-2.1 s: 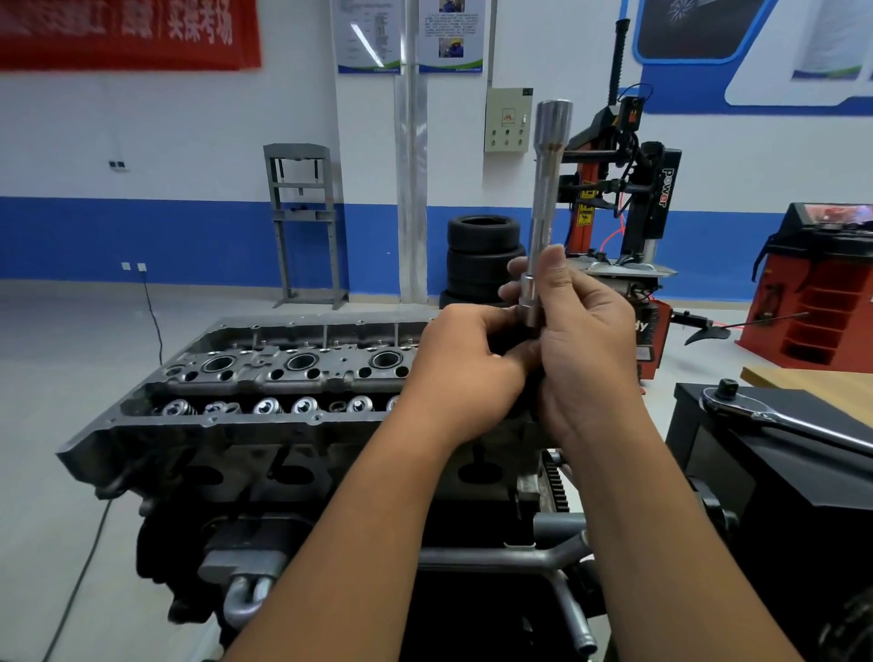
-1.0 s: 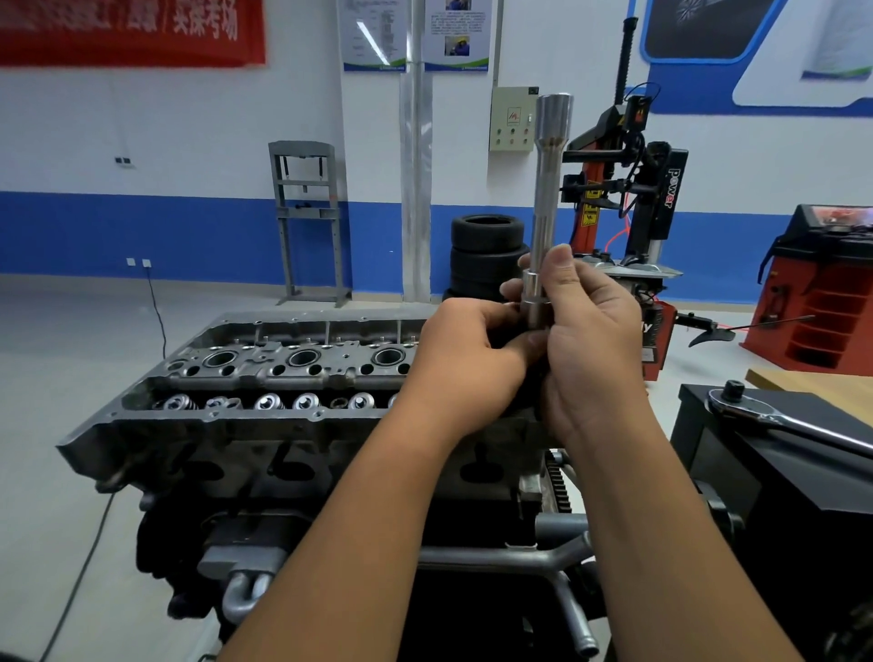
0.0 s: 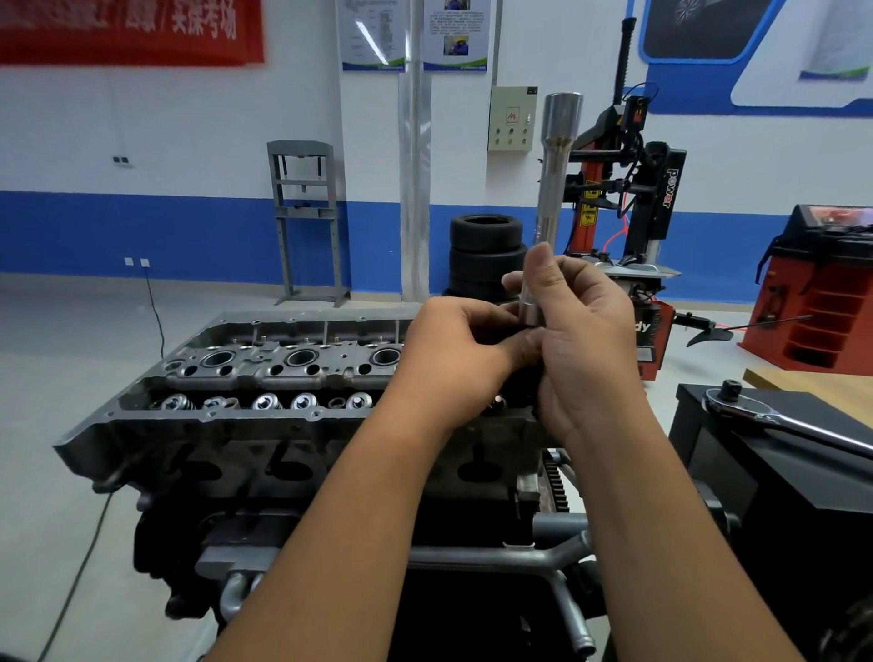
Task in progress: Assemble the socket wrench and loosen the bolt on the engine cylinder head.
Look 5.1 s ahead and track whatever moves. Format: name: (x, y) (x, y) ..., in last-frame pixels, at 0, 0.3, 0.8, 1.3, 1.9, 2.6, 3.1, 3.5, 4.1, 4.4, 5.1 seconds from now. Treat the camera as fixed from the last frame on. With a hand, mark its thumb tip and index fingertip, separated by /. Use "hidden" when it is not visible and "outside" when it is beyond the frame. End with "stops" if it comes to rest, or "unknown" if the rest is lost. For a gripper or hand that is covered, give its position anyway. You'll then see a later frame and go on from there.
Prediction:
chrome extension bar with socket bit: (546, 227) (535, 228) (527, 227) (554, 229) (543, 226) (523, 227) (546, 228) (534, 228) (541, 224) (531, 227) (519, 227)
right hand: (536, 240)/(521, 272) (538, 244)/(523, 271) (535, 252)/(514, 283) (537, 253)/(524, 275) (553, 235)/(511, 273) (516, 244)/(514, 263) (548, 233)/(514, 253) (541, 234)/(515, 260) (527, 228)/(524, 254) (530, 233)/(509, 254) (501, 245)/(525, 267)

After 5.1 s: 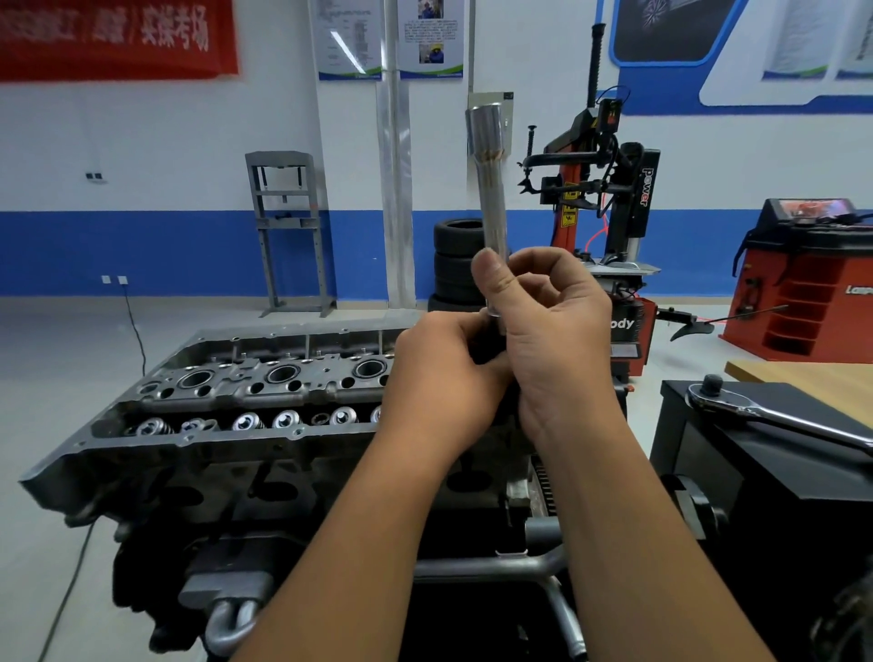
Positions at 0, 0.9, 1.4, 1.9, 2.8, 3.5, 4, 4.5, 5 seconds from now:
chrome extension bar with socket bit: (495, 235) (507, 230) (536, 232) (502, 235) (498, 231) (523, 229) (518, 232) (514, 232) (508, 234)
left hand: (521, 345)/(531, 343) (513, 352)/(524, 357) (518, 345)/(542, 342) (507, 348)/(518, 329) (512, 348)/(524, 347) (515, 330)/(530, 339) (508, 339)/(531, 329) (526, 338)/(535, 335) (513, 343)/(526, 345)
right hand: (477, 253)/(503, 274) (494, 235)/(498, 255) (508, 219)/(495, 254) (507, 212)/(488, 240) (502, 231)/(497, 265) (519, 232)/(498, 270) (528, 228)/(485, 271) (521, 227)/(500, 263) (520, 229)/(494, 267)

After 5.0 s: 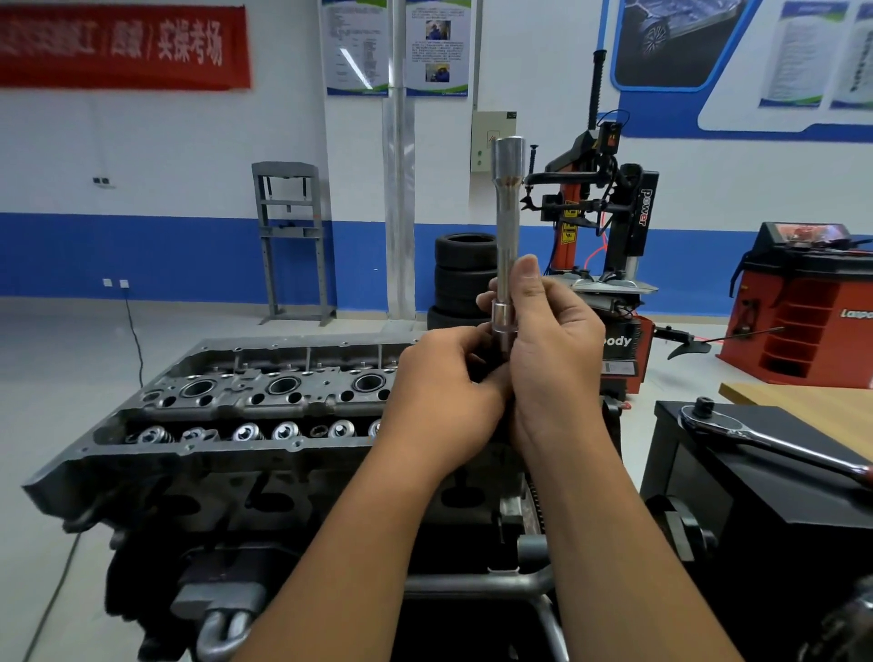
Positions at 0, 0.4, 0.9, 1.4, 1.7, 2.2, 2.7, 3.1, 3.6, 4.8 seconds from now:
chrome extension bar with socket bit: (506, 258) (510, 257) (518, 253) (528, 251) (530, 250) (526, 251) (514, 253) (487, 262) (519, 254) (516, 254)
right hand: (518, 254)/(492, 289) (515, 260)/(494, 285) (501, 262)/(498, 284) (515, 257)/(502, 285) (511, 253)/(503, 282) (511, 255)/(508, 286) (536, 252)/(491, 289) (510, 257)/(495, 297) (519, 256)/(488, 287) (508, 263)/(497, 286)

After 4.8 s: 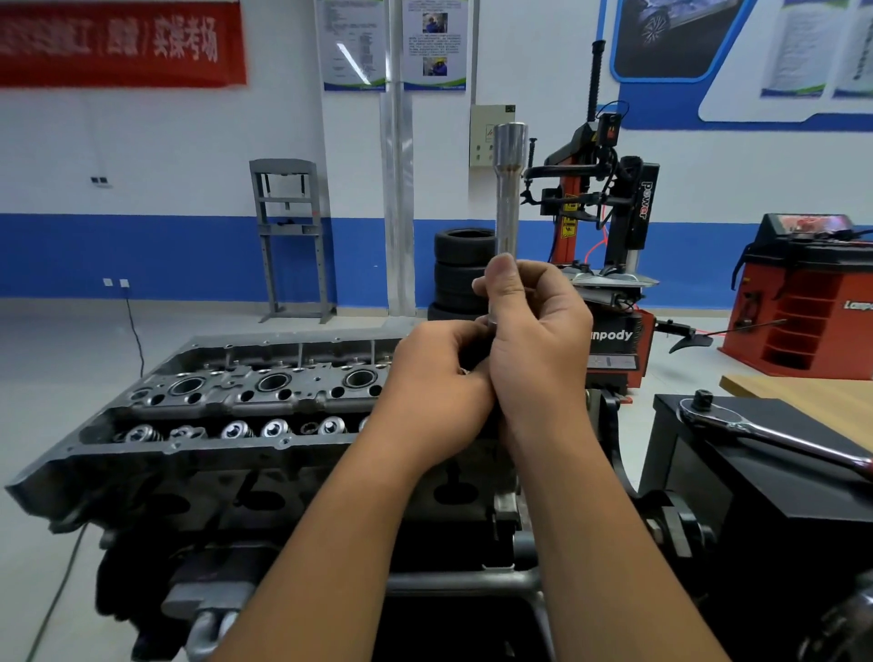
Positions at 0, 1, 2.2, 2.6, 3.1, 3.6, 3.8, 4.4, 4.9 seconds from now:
chrome extension bar with socket bit: (507, 244) (498, 245) (496, 245) (495, 246) (502, 245) (496, 247) (525, 245) (504, 249) (498, 242)
left hand: (497, 360)/(522, 345) (491, 356)/(516, 340) (496, 357)/(511, 336) (495, 359)/(513, 343) (498, 359)/(515, 343) (497, 356)/(514, 341) (505, 355)/(521, 347) (502, 350)/(518, 343) (439, 343)/(442, 327)
right hand: (499, 254)/(488, 277) (498, 252)/(474, 282) (499, 252)/(480, 278) (501, 251)/(477, 281) (509, 250)/(480, 277) (504, 250)/(478, 277) (496, 253)/(498, 274) (510, 246)/(478, 282) (495, 247)/(469, 277)

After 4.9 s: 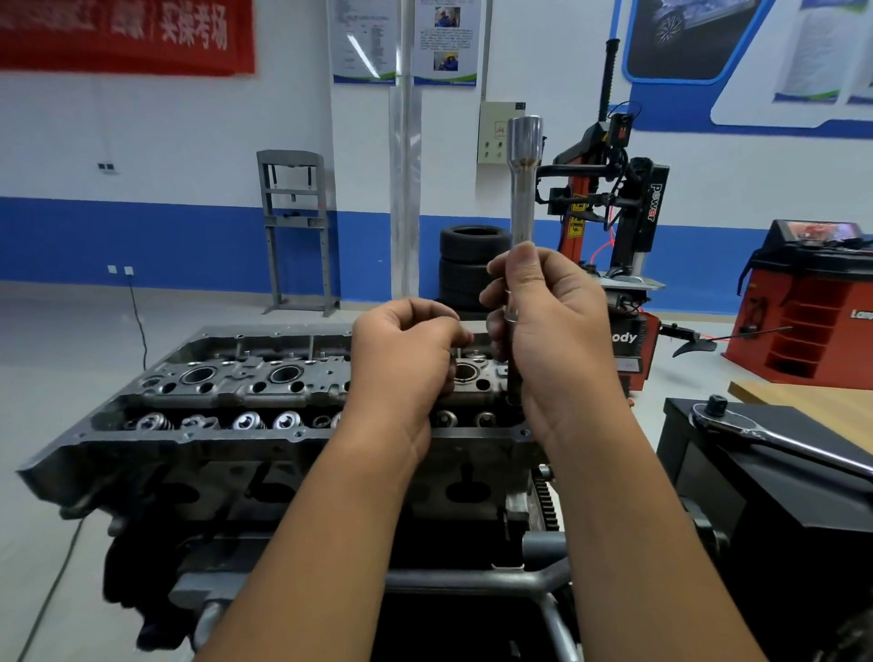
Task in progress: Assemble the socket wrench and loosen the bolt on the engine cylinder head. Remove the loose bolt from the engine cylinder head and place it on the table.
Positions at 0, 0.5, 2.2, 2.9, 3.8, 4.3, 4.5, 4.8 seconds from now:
chrome extension bar with socket bit: (521, 239) (565, 211) outside hidden hidden hidden outside outside
long dark cylinder head bolt: hidden (517, 385) (736, 387) outside outside outside outside hidden
left hand: (455, 340)/(459, 323) (493, 378)/(515, 357) (729, 394)/(698, 423) outside outside outside outside outside
right hand: (517, 244)/(490, 273) (564, 205)/(528, 239) outside unknown

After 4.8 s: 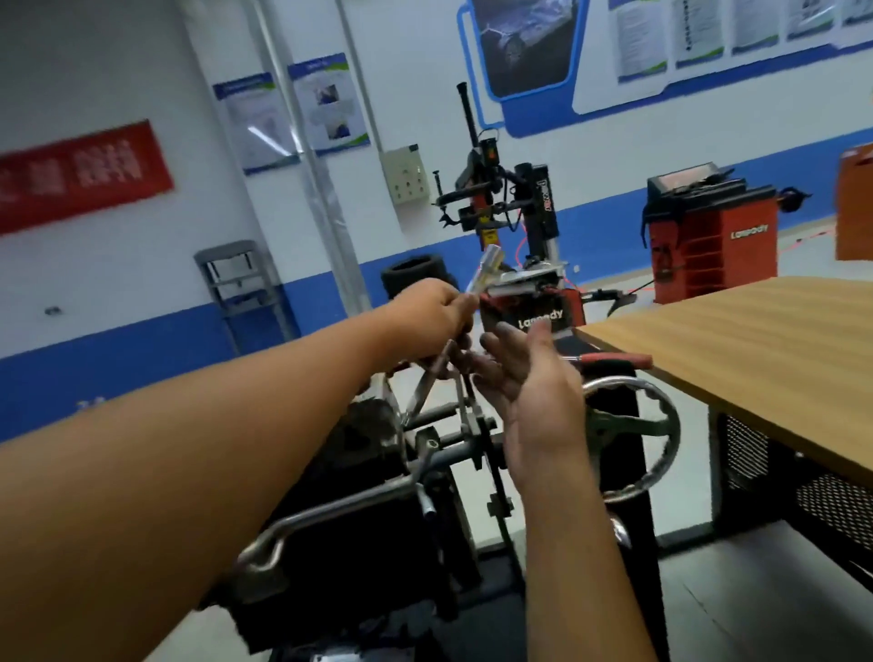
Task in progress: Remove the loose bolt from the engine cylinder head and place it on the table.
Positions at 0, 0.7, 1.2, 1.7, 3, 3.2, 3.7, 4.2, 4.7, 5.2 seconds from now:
chrome extension bar with socket bit: (452, 336) (303, 335) (250, 334) (273, 342) (284, 346) (285, 345) (291, 347) (274, 359) stops
ratchet wrench with red handle: (587, 359) (575, 362) (367, 329) (333, 342) (296, 282) (298, 281) (299, 272) (247, 278) (258, 271) (313, 283)
left hand: (472, 295)/(468, 332) (284, 316)/(299, 322) (243, 314)/(255, 321) (276, 333)/(280, 338) (297, 343)/(291, 341) (298, 344)/(289, 343) (301, 341)/(295, 340) (290, 322)/(286, 324) (288, 312)/(285, 317) (316, 303)/(303, 293)
right hand: (537, 321)/(499, 333) (530, 363)/(547, 367) (324, 269)/(342, 293) (296, 269)/(311, 301) (245, 257)/(267, 278) (244, 260)/(268, 278) (247, 262)/(265, 280) (202, 275)/(267, 297) (225, 300)/(279, 283) (311, 296)/(337, 293)

